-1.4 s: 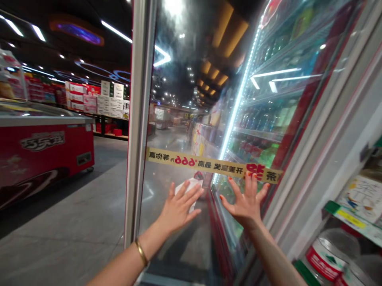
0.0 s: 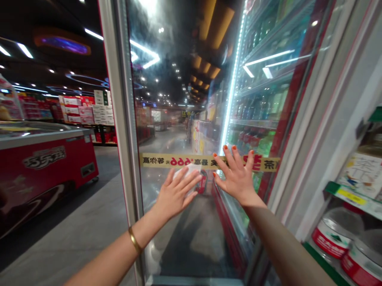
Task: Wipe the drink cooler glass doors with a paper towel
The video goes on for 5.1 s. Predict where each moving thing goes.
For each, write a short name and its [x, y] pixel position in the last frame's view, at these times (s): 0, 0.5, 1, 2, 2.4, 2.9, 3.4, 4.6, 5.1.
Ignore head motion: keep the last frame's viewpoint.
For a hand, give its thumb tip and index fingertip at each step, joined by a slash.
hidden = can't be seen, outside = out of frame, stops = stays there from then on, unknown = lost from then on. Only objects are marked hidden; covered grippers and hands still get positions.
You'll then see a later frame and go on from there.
white paper towel: [190, 172] [183, 175] [185, 165] [207, 140] [223, 154] [232, 140] [169, 141] [171, 163] [194, 172]
red-framed glass cooler door with yellow banner: [204, 123] [206, 125] [204, 122] [214, 119] [213, 117] [210, 120] [211, 123] [200, 122] [205, 123]
left hand: [196, 191]/[200, 173] [192, 193]/[196, 175] [194, 182]/[197, 165] [213, 165]/[224, 148] [222, 175]/[239, 164] [232, 166]/[248, 149] [176, 161]/[183, 143] [174, 194]/[164, 172] [173, 187]/[168, 171]
right hand: [214, 172]/[213, 155] [214, 172]/[212, 154] [212, 170]/[212, 154] [228, 178]/[239, 162] [233, 181]/[245, 168] [234, 183]/[248, 170] [236, 181]/[245, 169] [173, 186]/[164, 169] [196, 186]/[209, 165]

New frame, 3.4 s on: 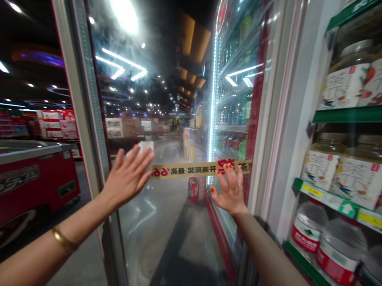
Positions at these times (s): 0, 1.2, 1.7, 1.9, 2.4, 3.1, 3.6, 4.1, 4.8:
white paper towel: [142, 150] [147, 172] [171, 179] [225, 193] [232, 185] [182, 179] [192, 200] [210, 203] [224, 173]
red-framed glass cooler door with yellow banner: [186, 131] [172, 130] [179, 131] [182, 133] [184, 133] [180, 131] [184, 133] [182, 134] [179, 133]
left hand: [152, 170]/[156, 151] [148, 205]/[135, 182] [149, 197]/[141, 181] [149, 196]/[141, 180] stops
right hand: [214, 186]/[217, 173] [151, 196]/[140, 179] [174, 194]/[184, 172] [213, 193]/[228, 177] [218, 186]/[237, 174] [172, 192]/[166, 174] [176, 212]/[173, 193] [197, 211]/[195, 193] [209, 183]/[217, 166]

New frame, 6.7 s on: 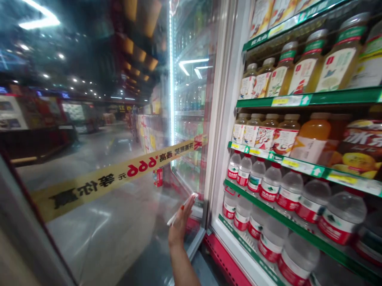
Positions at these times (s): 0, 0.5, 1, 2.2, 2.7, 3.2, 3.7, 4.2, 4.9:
white paper towel: [182, 209] [141, 275] outside outside outside outside outside outside outside
red-framed glass cooler door with yellow banner: hidden hidden [190, 141] [280, 127] stops
right hand: [178, 211]/[184, 198] [150, 255]/[166, 231] outside outside unknown

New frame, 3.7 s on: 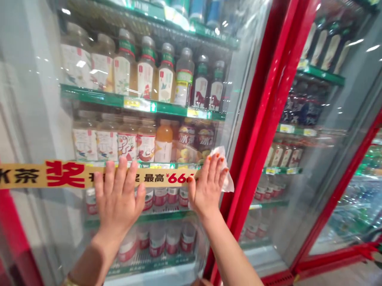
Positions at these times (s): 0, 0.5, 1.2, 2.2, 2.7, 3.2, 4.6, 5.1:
white paper towel: [220, 168] [205, 165] [209, 182] [190, 153] [170, 150] [141, 149] [69, 184] [96, 186]
left hand: [143, 183]/[135, 165] [144, 186]/[133, 167] [113, 187]/[105, 168] [116, 186]/[105, 167] [92, 188]/[77, 167] [76, 198]/[54, 181] [49, 227]/outside [65, 215]/[10, 203]
right hand: [189, 179]/[207, 162] [178, 184]/[187, 163] [192, 188]/[194, 171] [159, 172]/[166, 146] [138, 175]/[140, 148] [105, 183]/[105, 148] [53, 211]/[28, 194] [78, 216]/[50, 201]

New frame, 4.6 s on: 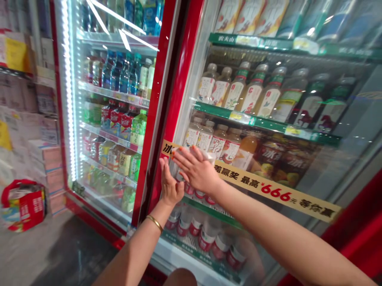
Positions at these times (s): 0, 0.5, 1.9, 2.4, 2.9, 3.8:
white paper towel: [190, 161] [203, 169] [270, 179] [269, 209] [282, 218] [279, 230]
left hand: [182, 183]/[165, 164] [186, 180]/[174, 162] [232, 170]/[241, 153] [234, 173]/[242, 155] [233, 175]/[241, 156] [228, 175]/[240, 161]
right hand: [181, 174]/[174, 160] [191, 183]/[182, 168] [239, 186]/[248, 167] [240, 209]/[241, 192] [248, 211]/[257, 195] [250, 224]/[258, 207]

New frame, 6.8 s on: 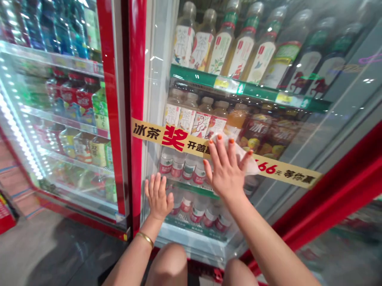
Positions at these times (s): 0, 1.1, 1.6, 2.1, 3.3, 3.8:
white paper towel: [236, 154] [265, 182] [270, 197] [232, 195] [272, 192] [277, 179]
left hand: [169, 194]/[163, 179] [203, 157]/[205, 135] unknown
right hand: [201, 165]/[204, 145] [238, 184]/[256, 169] [239, 194]/[256, 180] [211, 203]/[211, 187] [248, 194]/[253, 178] [244, 184]/[260, 169]

